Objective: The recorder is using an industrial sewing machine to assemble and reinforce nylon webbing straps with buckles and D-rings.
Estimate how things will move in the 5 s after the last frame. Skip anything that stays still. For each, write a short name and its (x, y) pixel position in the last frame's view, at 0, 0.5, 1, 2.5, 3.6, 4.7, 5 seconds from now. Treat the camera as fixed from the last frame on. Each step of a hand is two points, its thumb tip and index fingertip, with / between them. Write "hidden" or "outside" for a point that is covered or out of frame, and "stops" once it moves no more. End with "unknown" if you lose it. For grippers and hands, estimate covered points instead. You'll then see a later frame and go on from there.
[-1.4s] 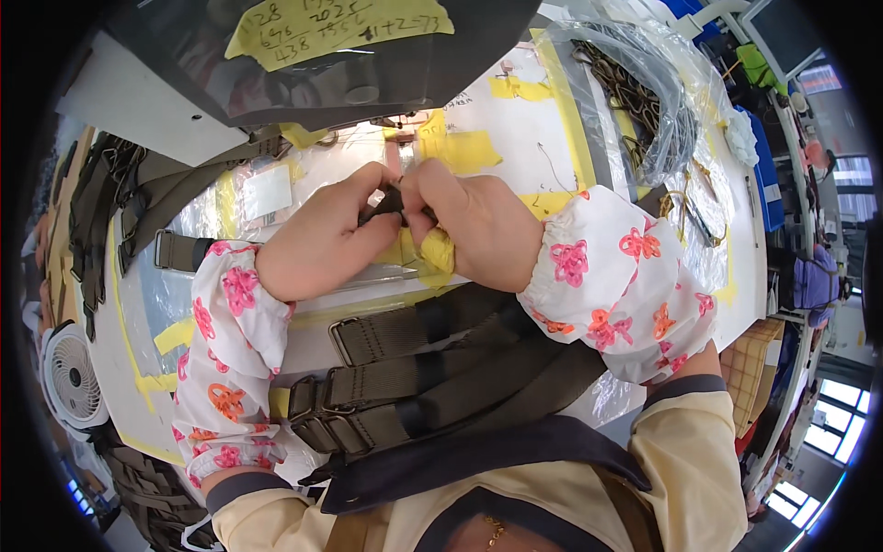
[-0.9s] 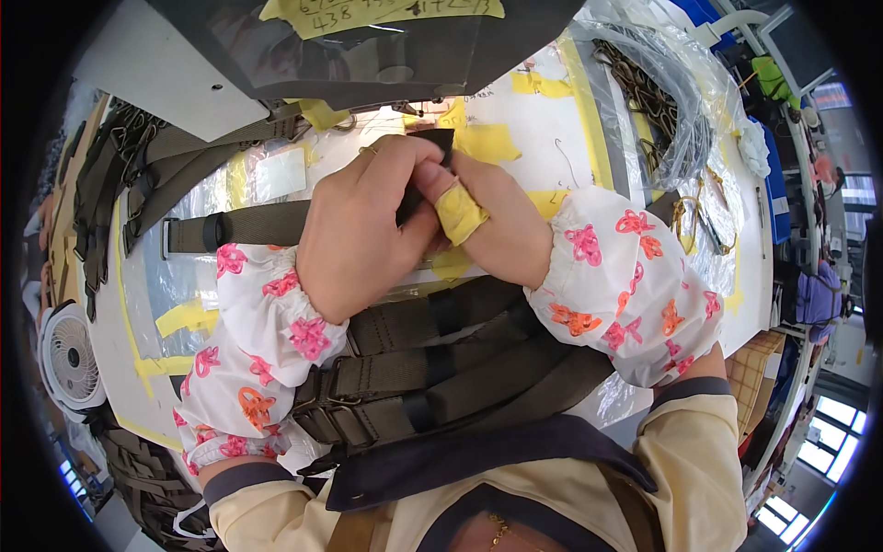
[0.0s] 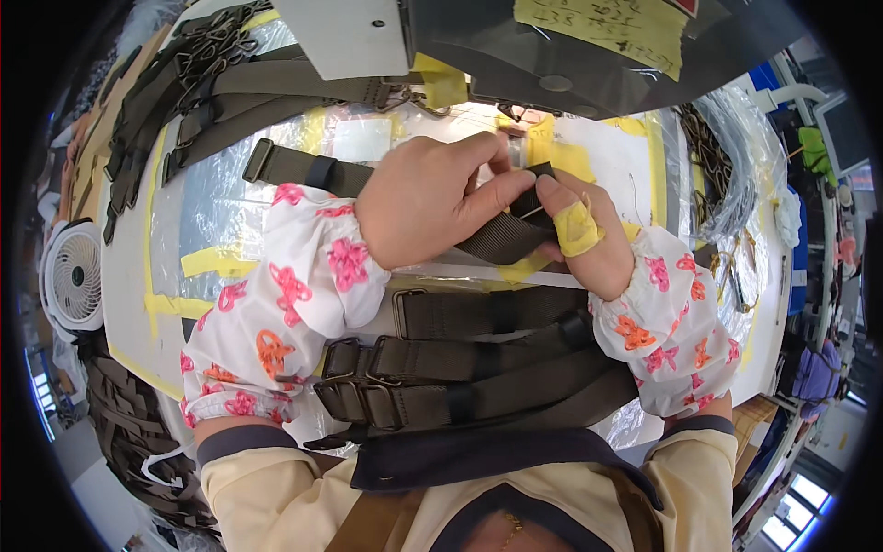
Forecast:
olive webbing strap with buckle: (497, 235) (502, 235) (474, 244) (460, 124) (361, 134) (355, 126) (354, 110)
metal D-ring clasp: (531, 213) (520, 210) (509, 208) (563, 152) hidden hidden hidden
left hand: (506, 181)/(490, 177) (486, 195)/(510, 162) (505, 183)/(489, 184) (465, 181)/(501, 161) (476, 165)/(500, 151) (451, 147)/(480, 135) (461, 130)/(483, 119)
right hand: (541, 173)/(517, 204) (534, 169)/(508, 198) (519, 181)/(518, 203) (554, 157)/(545, 129) (539, 184)/(522, 158) (550, 182)/(531, 155) (542, 171)/(532, 145)

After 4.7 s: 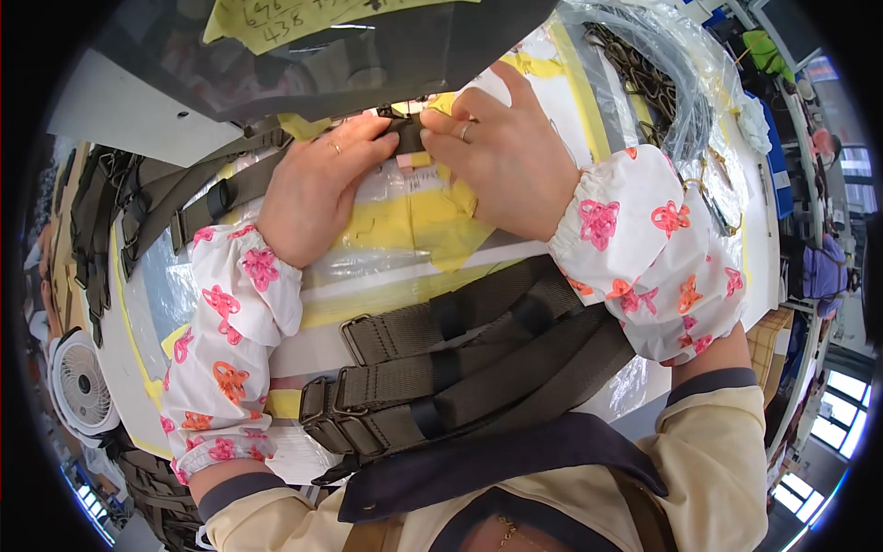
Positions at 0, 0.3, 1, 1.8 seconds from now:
olive webbing strap with buckle: (259, 177) (255, 161) (248, 154) (247, 177)
left hand: (359, 161)/(384, 139) (364, 141)/(383, 122) (351, 142)/(381, 119) (369, 161)/(387, 151)
right hand: (473, 162)/(443, 142) (463, 153)/(444, 130) (474, 148)/(430, 116) (479, 166)/(434, 141)

